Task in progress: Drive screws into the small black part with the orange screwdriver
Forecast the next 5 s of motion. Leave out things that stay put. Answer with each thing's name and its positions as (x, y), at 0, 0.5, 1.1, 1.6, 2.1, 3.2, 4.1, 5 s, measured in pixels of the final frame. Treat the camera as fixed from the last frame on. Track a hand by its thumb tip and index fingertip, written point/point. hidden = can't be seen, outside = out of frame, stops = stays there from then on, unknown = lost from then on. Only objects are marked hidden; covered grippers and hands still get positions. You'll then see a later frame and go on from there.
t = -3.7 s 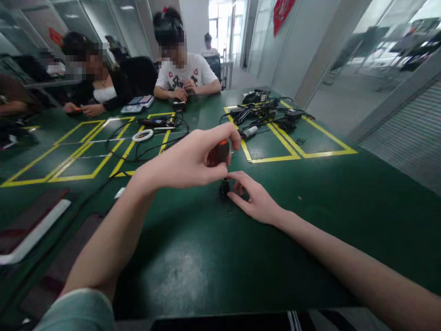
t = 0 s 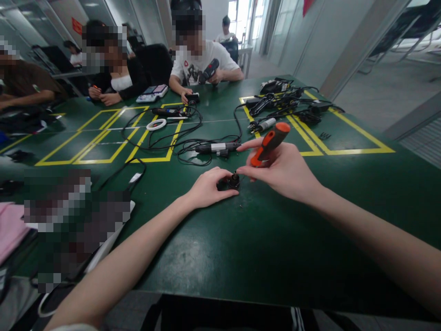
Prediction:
orange and black screwdriver: (267, 147) (258, 135) (262, 133) (256, 147) (233, 177) (237, 171) (258, 138) (249, 142)
left hand: (239, 194)/(233, 181) (238, 190)/(233, 182) (237, 188)/(230, 186) (232, 197)/(223, 193) unknown
right hand: (233, 170)/(236, 154) (237, 159)/(234, 144) (242, 158)/(241, 152) (248, 169)/(246, 165) (237, 189)/(241, 181) (235, 181)/(246, 184) (236, 156)/(235, 150) (235, 161)/(239, 108)

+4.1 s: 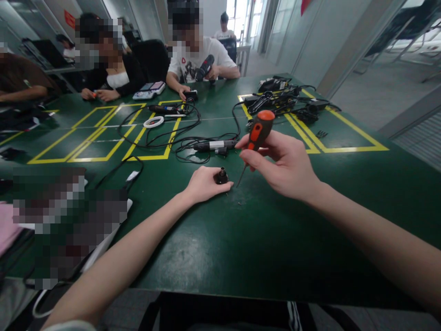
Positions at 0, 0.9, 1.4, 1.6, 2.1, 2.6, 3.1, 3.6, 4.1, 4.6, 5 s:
orange and black screwdriver: (257, 135) (248, 139) (242, 140) (241, 140) (242, 138) (238, 137) (240, 136) (242, 144) (238, 139) (242, 143) (236, 143)
small black part: (220, 177) (228, 182) stops
left hand: (232, 185)/(224, 185) (238, 198)/(225, 189) (233, 191)/(224, 191) (227, 185)/(231, 178) (226, 191)/(233, 182) (225, 191)/(232, 181) (225, 191)/(231, 183) (225, 191)/(232, 182) (235, 191)/(230, 184) (235, 191)/(229, 185) (235, 190)/(232, 182)
right hand: (234, 153)/(234, 147) (233, 158)/(238, 104) (239, 157)/(226, 115) (237, 156)/(233, 107) (232, 157)/(224, 136) (225, 169)/(229, 172) (229, 172)/(231, 153) (223, 171)/(236, 172) (229, 170)/(231, 145) (227, 164)/(233, 156) (233, 162)/(229, 128)

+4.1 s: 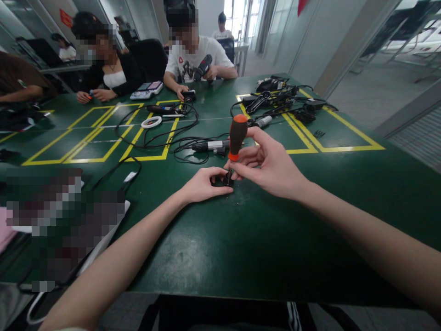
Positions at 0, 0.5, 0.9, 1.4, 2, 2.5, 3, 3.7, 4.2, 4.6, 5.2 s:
orange and black screwdriver: (236, 139) (241, 143) (235, 143) (247, 139) (237, 136) (238, 139) (242, 130) (247, 131) (249, 133) (251, 135) (244, 136)
right hand: (227, 170)/(229, 145) (225, 164)/(231, 156) (231, 162)/(227, 127) (241, 138)/(235, 120) (237, 129)/(220, 122) (239, 118)/(229, 129) (241, 99)/(231, 139) (243, 102)/(240, 129) (250, 96)/(243, 134) (247, 97)/(242, 138) (241, 107)/(242, 136)

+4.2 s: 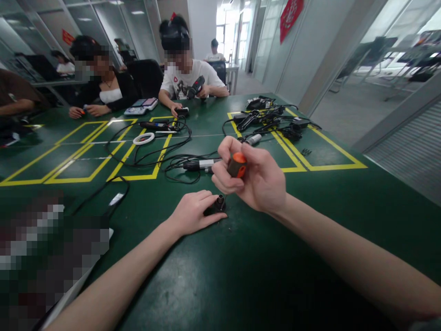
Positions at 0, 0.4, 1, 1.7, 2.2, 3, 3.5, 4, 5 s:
orange and black screwdriver: (236, 167) (238, 169) (232, 171) (234, 165) (226, 169) (228, 175) (225, 171) (230, 168) (224, 175)
right hand: (234, 135)/(230, 166) (232, 136)/(230, 170) (227, 145)/(230, 168) (230, 129)/(229, 172) (221, 136)/(222, 174) (219, 150)/(225, 176) (223, 141)/(219, 178) (229, 134)/(222, 180) (217, 163)/(205, 163)

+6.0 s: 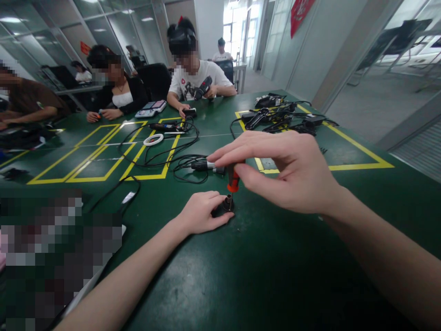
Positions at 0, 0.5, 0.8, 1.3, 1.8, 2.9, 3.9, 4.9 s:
right hand: (229, 169)/(208, 175) (229, 167)/(214, 178) (230, 169)/(210, 173) (223, 166)/(208, 171) (230, 162)/(215, 167) (226, 166)/(215, 169) (219, 174)/(212, 175) (230, 153)/(228, 161)

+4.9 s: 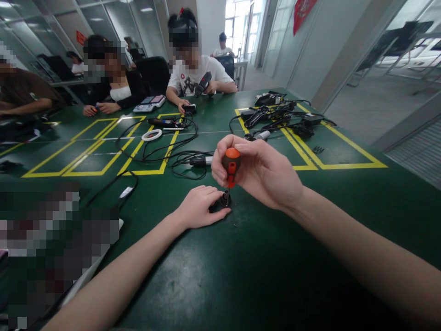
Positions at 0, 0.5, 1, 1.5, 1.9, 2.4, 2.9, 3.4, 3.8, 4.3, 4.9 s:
orange and black screwdriver: (232, 167) (236, 170) (234, 167) (243, 163) (240, 161) (240, 160) (239, 160) (240, 161) (239, 162) (238, 164) (232, 160)
right hand: (229, 148)/(226, 157) (230, 151)/(235, 167) (229, 147)/(230, 168) (233, 146)/(240, 170) (235, 146)/(237, 158) (236, 143)/(237, 158) (235, 142)/(235, 162) (234, 136)/(232, 168) (235, 134)/(230, 166) (237, 129)/(226, 168) (235, 135)/(225, 154)

